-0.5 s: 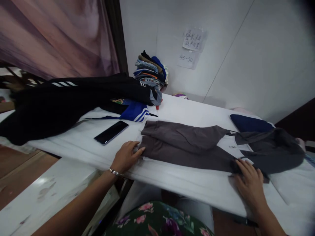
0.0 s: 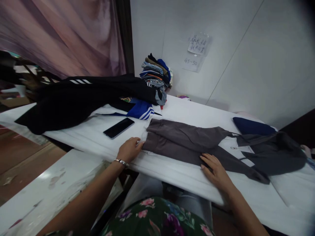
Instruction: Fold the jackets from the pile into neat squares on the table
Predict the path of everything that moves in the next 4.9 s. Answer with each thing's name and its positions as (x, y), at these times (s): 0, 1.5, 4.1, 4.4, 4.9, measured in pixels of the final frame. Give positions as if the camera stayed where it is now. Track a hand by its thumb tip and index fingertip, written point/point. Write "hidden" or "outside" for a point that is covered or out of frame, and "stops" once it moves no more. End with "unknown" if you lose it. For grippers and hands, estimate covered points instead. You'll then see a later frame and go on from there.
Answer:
gray and white hooded jacket: (209, 148) (189, 142) (184, 144) stops
left hand: (143, 142)/(141, 142) (166, 124)/(166, 120) (159, 115)/(157, 111) (161, 124)/(160, 123) (161, 124)/(160, 122)
right hand: (202, 166)/(199, 157) (222, 126)/(222, 124) (234, 138)/(232, 134) (236, 138)/(233, 136) (229, 134)/(232, 134)

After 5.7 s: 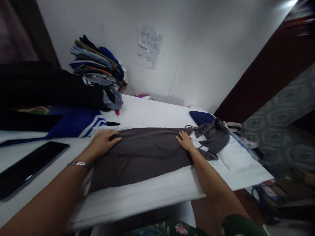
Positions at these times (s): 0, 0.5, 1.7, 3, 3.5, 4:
gray and white hooded jacket: (157, 151) (168, 150) (170, 150) (154, 150) (162, 148) (162, 146)
left hand: (121, 139)/(120, 136) (94, 132)/(93, 137) (101, 155)/(94, 163) (125, 159)/(129, 153) (147, 155)/(148, 147) (149, 156)/(148, 143)
right hand: (177, 137)/(178, 132) (180, 138)/(179, 135) (167, 150)/(166, 141) (180, 142)/(182, 132) (180, 137)/(182, 131) (193, 125)/(193, 123)

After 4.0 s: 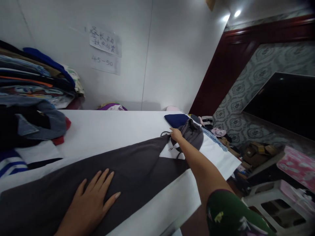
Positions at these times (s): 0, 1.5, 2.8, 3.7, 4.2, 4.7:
gray and white hooded jacket: (135, 169) (129, 176) (129, 176) (129, 173) (133, 171) (134, 171)
right hand: (169, 132)/(169, 130) (178, 138)/(175, 135) (183, 133)/(183, 133) (173, 151)/(171, 148) unknown

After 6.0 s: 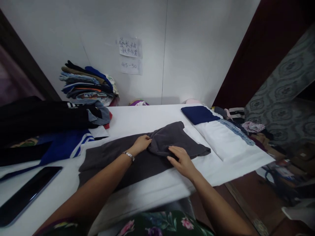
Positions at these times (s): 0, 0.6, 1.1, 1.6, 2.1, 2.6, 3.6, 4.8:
gray and white hooded jacket: (148, 155) (148, 155) (147, 156) (145, 154) (145, 155) (142, 153) (140, 153) (149, 157)
left hand: (152, 140)/(152, 141) (154, 136)/(153, 139) (159, 134)/(160, 139) (157, 131)/(159, 134) (154, 138)/(153, 135) (162, 143)/(160, 137) (162, 143)/(160, 138) (150, 154)/(150, 147)
right hand: (169, 158)/(167, 150) (154, 150)/(159, 149) (164, 138)/(162, 140) (158, 149)/(152, 140) (164, 153)/(160, 146) (186, 152)/(186, 144) (173, 133)/(176, 127) (161, 150)/(160, 141)

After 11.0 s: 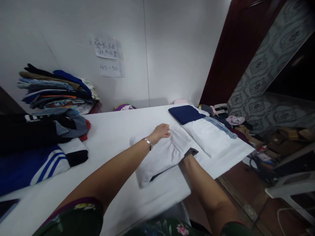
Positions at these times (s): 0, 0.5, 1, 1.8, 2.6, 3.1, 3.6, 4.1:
gray and white hooded jacket: (162, 152) (161, 152) (162, 150) (161, 154) (161, 153) (144, 162) (146, 158) (148, 159)
left hand: (170, 126)/(170, 127) (162, 153)/(161, 142) (172, 153)/(168, 142) (150, 135)/(145, 133) (147, 133)/(143, 133) (129, 140)/(124, 139) (129, 132)/(129, 137) (132, 133)/(129, 133)

